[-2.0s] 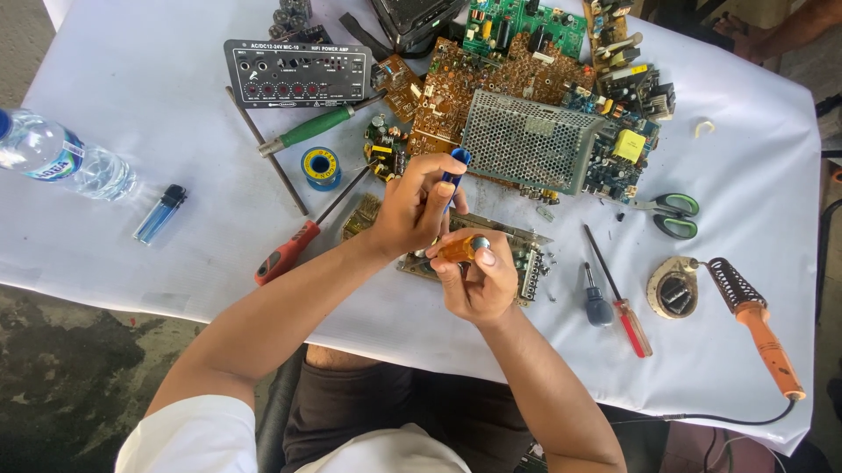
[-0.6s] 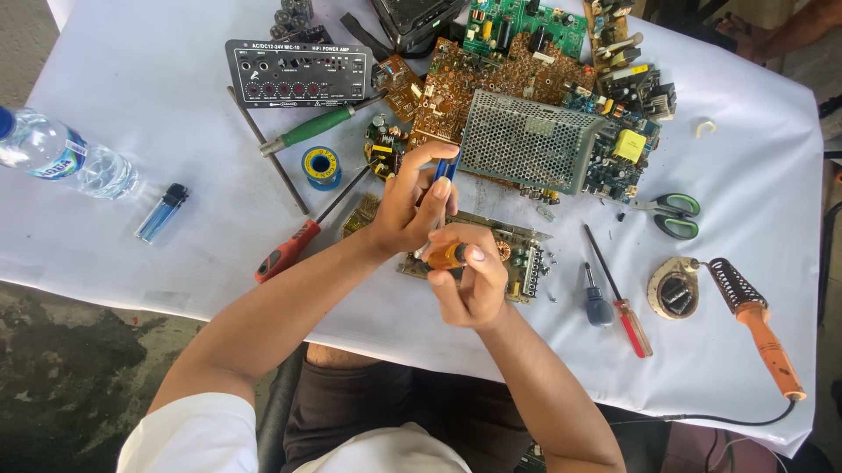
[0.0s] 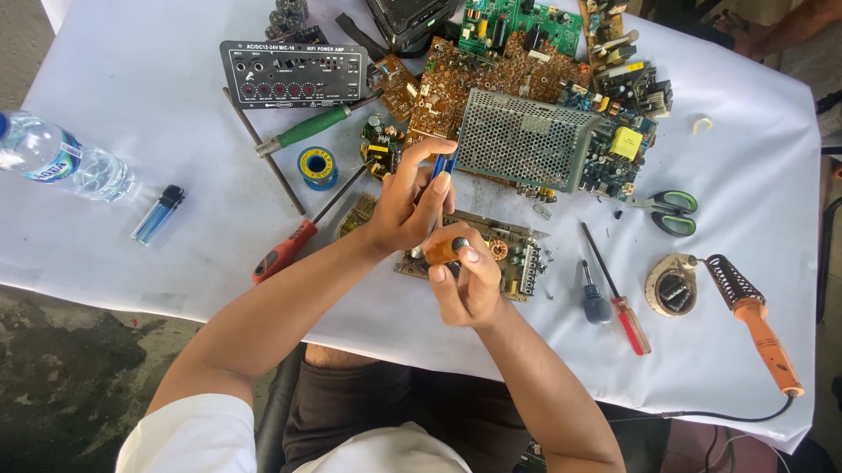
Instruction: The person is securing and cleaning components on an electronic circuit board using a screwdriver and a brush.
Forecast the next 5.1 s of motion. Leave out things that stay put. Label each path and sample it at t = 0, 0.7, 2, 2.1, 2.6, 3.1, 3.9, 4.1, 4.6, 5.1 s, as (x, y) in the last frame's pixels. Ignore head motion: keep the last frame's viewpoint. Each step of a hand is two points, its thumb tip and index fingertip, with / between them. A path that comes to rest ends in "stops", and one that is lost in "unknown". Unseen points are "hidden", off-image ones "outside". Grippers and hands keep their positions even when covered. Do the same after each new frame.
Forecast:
blue and silver desoldering pump: (439, 179) (439, 179) (441, 176) (442, 177) (441, 173) (439, 172) (414, 179) (416, 183) (417, 187) (431, 192)
orange-handled screwdriver: (441, 252) (452, 254) (440, 264) (441, 262) (451, 251) (445, 250) (441, 253) (450, 253) (440, 258) (520, 230)
left hand: (442, 180)/(454, 148) (444, 181)/(455, 149) (442, 177)/(449, 144) (442, 179)/(450, 144) (442, 180)/(451, 145) (438, 176)/(447, 142) (400, 165)/(401, 119) (411, 186)/(404, 143) (423, 197)/(419, 158) (426, 207)/(440, 191)
right hand: (439, 265)/(457, 249) (444, 266)/(471, 256) (425, 279)/(442, 267) (425, 275)/(448, 262) (447, 263)/(470, 245) (440, 264)/(448, 243) (440, 265)/(445, 248) (430, 264)/(456, 244) (425, 272)/(450, 251) (510, 231)/(572, 223)

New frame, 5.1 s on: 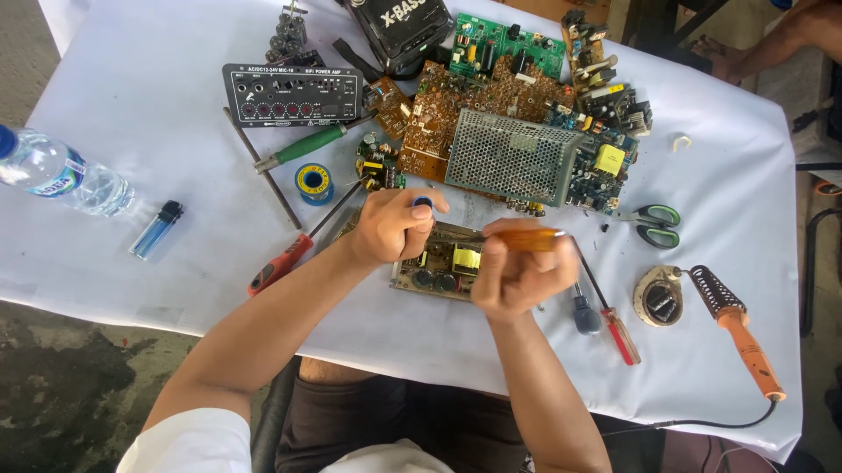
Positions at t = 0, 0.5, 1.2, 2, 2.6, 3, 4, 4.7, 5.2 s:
orange-handled screwdriver: (508, 240) (500, 236) (498, 230) (500, 236) (488, 244) (495, 235) (495, 244) (487, 247) (489, 240)
left hand: (418, 219)/(431, 204) (416, 211)/(427, 195) (442, 203)/(432, 179) (453, 226)/(431, 199) (460, 215)/(437, 188) (465, 220)/(443, 196) (463, 211)/(441, 191) stops
right hand: (499, 242)/(557, 234) (490, 238)/(551, 237) (487, 228)/(529, 222) (489, 236)/(520, 227) (485, 247)/(510, 229) (508, 244)/(517, 223) (483, 245)/(528, 236) (471, 251)/(530, 244) (484, 247)/(521, 230)

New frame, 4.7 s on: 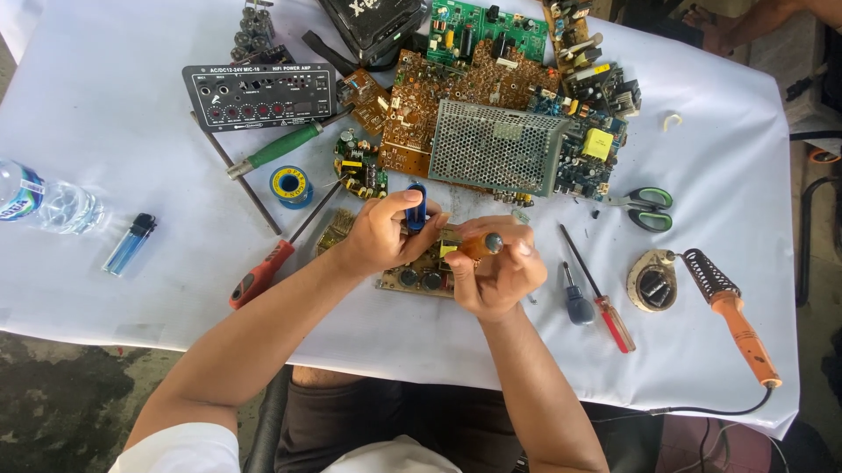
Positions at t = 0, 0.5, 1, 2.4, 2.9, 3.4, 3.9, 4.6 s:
blue and silver desoldering pump: (416, 213) (417, 214) (414, 212) (405, 200) (398, 201) (383, 202) (361, 191) (242, 275)
orange-handled screwdriver: (470, 250) (471, 243) (475, 241) (485, 239) (500, 236) (526, 289) (521, 336) (520, 344)
left hand: (443, 213)/(422, 196) (444, 214)/(423, 196) (447, 217)/(422, 194) (447, 208)/(400, 177) (434, 206)/(379, 167) (414, 195)/(358, 149) (367, 165)/(319, 104) (232, 291)/(204, 246)
right hand: (454, 254)/(513, 246) (467, 250)/(503, 233) (474, 248)/(503, 228) (482, 237)/(523, 212) (500, 241)/(555, 225) (543, 257)/(575, 230) (542, 300)/(563, 277) (542, 305)/(557, 282)

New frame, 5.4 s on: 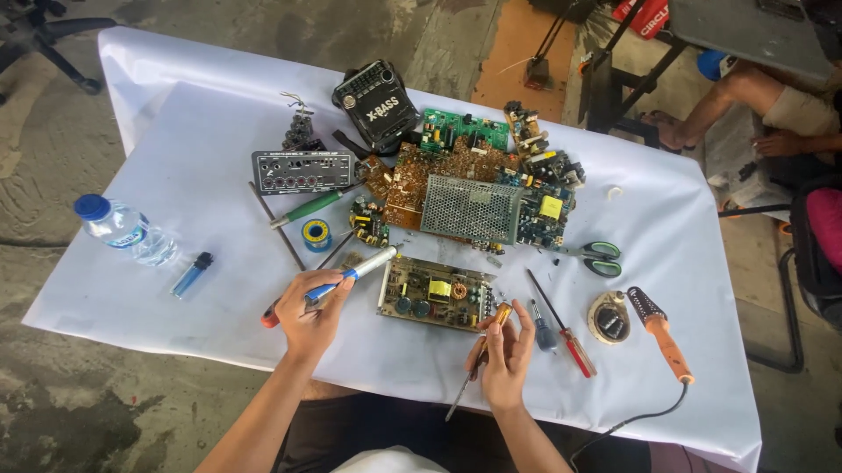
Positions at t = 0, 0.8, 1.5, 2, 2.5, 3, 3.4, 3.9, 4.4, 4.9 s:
blue and silver desoldering pump: (350, 275) (345, 319) (342, 310) (349, 297) (342, 309) stops
orange-handled screwdriver: (482, 355) (494, 359) (564, 360) (532, 348) stops
left hand: (349, 280)/(339, 278) (342, 344)/(329, 354) (336, 330)/(333, 336) (358, 316)/(355, 321) (470, 354)/(430, 302) (458, 358)/(416, 304) (450, 349)/(427, 296) (434, 349)/(434, 347) (431, 345)/(431, 341) (425, 337)/(424, 333)
right hand: (496, 328)/(508, 304) (522, 340)/(547, 315) (566, 359)/(583, 374) (527, 365)/(530, 378) (524, 360)/(532, 357) (480, 343)/(478, 317) (462, 361)/(457, 346) (477, 343)/(479, 337) (469, 348)/(476, 345) (462, 351)/(470, 330)

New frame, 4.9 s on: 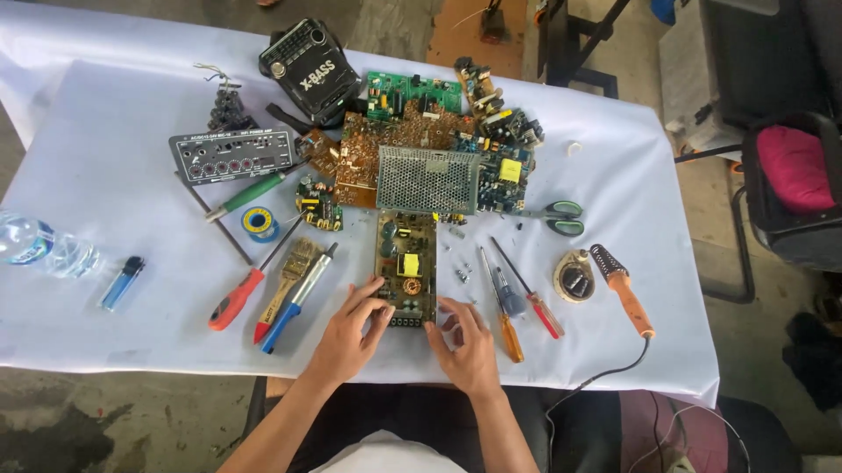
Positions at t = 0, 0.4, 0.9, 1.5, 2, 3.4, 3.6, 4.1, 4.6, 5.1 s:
right hand: (429, 326)/(436, 304) (422, 320)/(419, 309) (418, 331)/(418, 317) (420, 318)/(418, 313) (423, 322)/(419, 319) (435, 313)/(439, 295) (470, 300)/(472, 288) (481, 270)/(479, 262) (473, 265)/(469, 264) (478, 261)/(475, 263)

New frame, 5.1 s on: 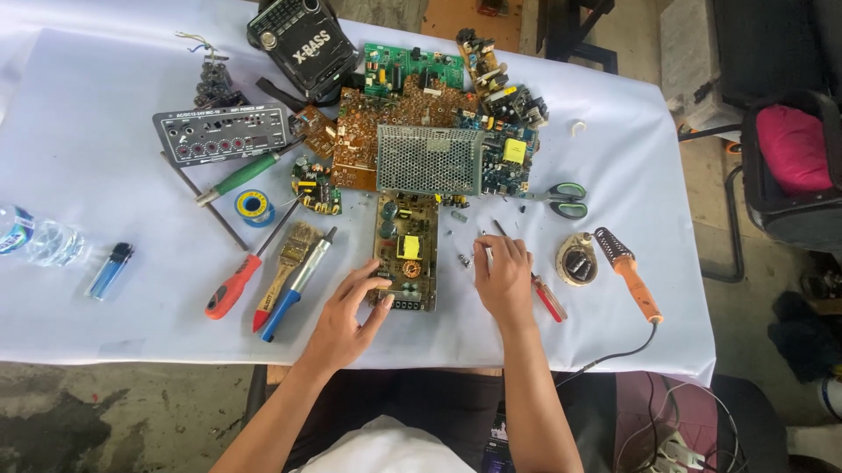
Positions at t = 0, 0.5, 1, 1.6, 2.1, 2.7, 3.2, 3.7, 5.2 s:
stubby gray-blue screwdriver: (512, 281) (512, 281) (512, 281) (512, 281) (510, 282) (504, 343) (453, 364) (451, 363) hidden
left hand: (394, 301)/(392, 287) (403, 323)/(402, 304) (405, 328)/(408, 325) (394, 316)/(400, 315) (392, 315)/(400, 314) (399, 332)/(413, 327) (414, 348)/(409, 344) (414, 354)/(406, 351) (397, 310)/(400, 289)
right hand: (481, 245)/(478, 247) (432, 303)/(425, 304) (412, 326)/(403, 326) (461, 304)/(457, 288) (510, 293)/(518, 275) (514, 329)/(504, 328) (420, 355)/(414, 347) (421, 352)/(418, 343) (422, 310)/(419, 309)

